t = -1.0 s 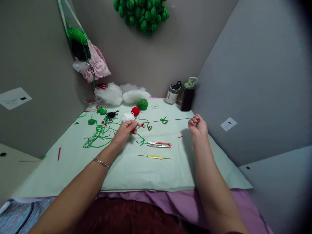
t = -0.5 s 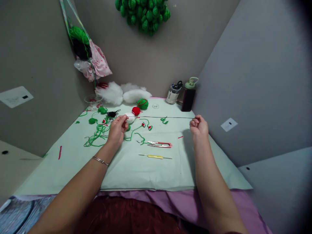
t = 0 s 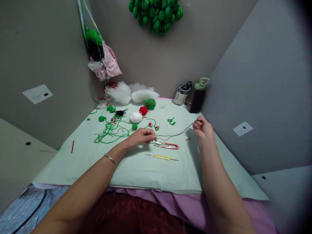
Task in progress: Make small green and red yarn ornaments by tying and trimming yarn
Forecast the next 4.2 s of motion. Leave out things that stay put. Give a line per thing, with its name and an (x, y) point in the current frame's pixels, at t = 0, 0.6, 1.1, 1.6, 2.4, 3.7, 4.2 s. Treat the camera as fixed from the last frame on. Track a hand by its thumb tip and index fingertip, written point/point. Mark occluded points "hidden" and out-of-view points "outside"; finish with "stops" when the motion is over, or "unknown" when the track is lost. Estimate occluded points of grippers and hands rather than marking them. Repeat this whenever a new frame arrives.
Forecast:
small green and red crocheted piece: (113, 120) hidden hidden hidden (150, 128) stops
black yarn strand with needle: (177, 135) (176, 134) (176, 135) (177, 134) (158, 134) stops
left hand: (158, 137)/(156, 142) (126, 120)/(125, 122) (114, 120)/(111, 120) unknown
right hand: (198, 117)/(202, 118) (191, 114)/(194, 116) (190, 114)/(192, 116) (190, 113)/(193, 116) (157, 129)/(156, 131) stops

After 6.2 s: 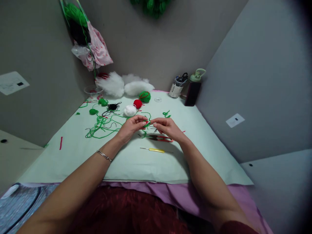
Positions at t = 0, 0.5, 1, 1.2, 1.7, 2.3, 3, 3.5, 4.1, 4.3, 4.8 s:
black yarn strand with needle: (153, 130) (153, 130) (153, 129) (154, 129) (156, 128) (152, 128) (153, 132) (169, 118) (173, 118) (170, 123) (152, 133)
left hand: (148, 123)/(147, 120) (148, 124)/(148, 121) (149, 125)/(148, 121) (149, 123)/(146, 123) (149, 123)/(145, 123) (149, 124)/(146, 123) (151, 133)/(148, 131) (149, 128)/(146, 127) stops
right hand: (153, 125)/(149, 125) (151, 125)/(151, 127) (152, 125)/(151, 126) (152, 125)/(151, 126) (153, 122)/(152, 123) (151, 125)/(149, 123) (151, 122)/(152, 123) (198, 101)/(198, 105) (208, 105)/(208, 109) (196, 105)/(195, 103) (150, 127)/(150, 128)

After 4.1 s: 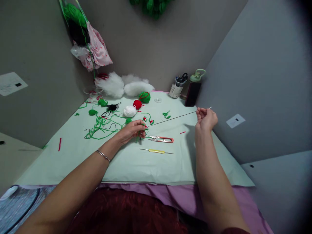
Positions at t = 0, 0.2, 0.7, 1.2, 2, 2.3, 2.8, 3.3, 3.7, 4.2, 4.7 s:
small green and red crocheted piece: (146, 129) (146, 129) (147, 129) (146, 130) (146, 130) (146, 129) (143, 123) (143, 123) (143, 123) (141, 125) (143, 121)
black yarn strand with needle: (173, 118) (170, 123) (152, 134) (159, 130) (159, 128) (159, 128) (149, 127) (147, 127) (147, 126) (147, 128) (151, 128)
left hand: (148, 128)/(145, 128) (148, 128)/(145, 127) (149, 129)/(146, 129) (148, 129)/(146, 129) (149, 129)/(146, 129) (149, 129)/(146, 129) (146, 123)/(143, 124) (146, 123)/(142, 123) (146, 124)/(142, 123) (146, 128)/(144, 126) (146, 123)/(143, 121)
right hand: (208, 106)/(208, 109) (196, 105)/(196, 104) (150, 128)/(150, 129) (156, 122)/(156, 123) (159, 120)/(159, 121) (159, 119)/(159, 121) (153, 124)/(152, 124) (150, 128)/(149, 129) (151, 128)/(150, 130) (151, 130)/(150, 131) (153, 121)/(151, 120)

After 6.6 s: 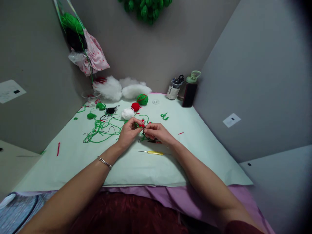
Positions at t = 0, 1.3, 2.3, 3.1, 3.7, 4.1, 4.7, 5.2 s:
black yarn strand with needle: (148, 135) (167, 123) (157, 130) (153, 132) (153, 133) (154, 130) stops
right hand: (143, 131)/(146, 134) (185, 107)/(190, 112) (160, 122)/(158, 122) (149, 126)/(147, 128) (150, 126)/(150, 131) (153, 122)/(152, 122) (152, 125)/(149, 127) (152, 125)/(150, 129)

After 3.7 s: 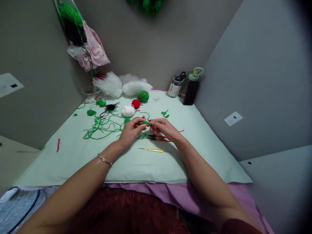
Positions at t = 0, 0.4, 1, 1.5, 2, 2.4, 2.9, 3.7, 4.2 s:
black yarn strand with needle: (154, 131) (155, 127) (153, 126) (153, 126) (154, 127) (153, 127) (152, 127) (161, 118) (166, 112)
left hand: (147, 125)/(147, 123) (144, 120)/(142, 120) (143, 120)/(142, 121) (144, 121)/(143, 122) (146, 122)/(146, 122) (146, 122)/(145, 122) (146, 123)/(144, 122) (148, 126)/(145, 125) (142, 121)/(138, 121)
right hand: (151, 123)/(151, 129) (154, 119)/(153, 119) (153, 122)/(150, 124) (153, 122)/(151, 126) (152, 122)/(150, 124) (150, 123)/(150, 124) (152, 122)/(149, 123) (147, 125)/(146, 128) (201, 98)/(199, 102)

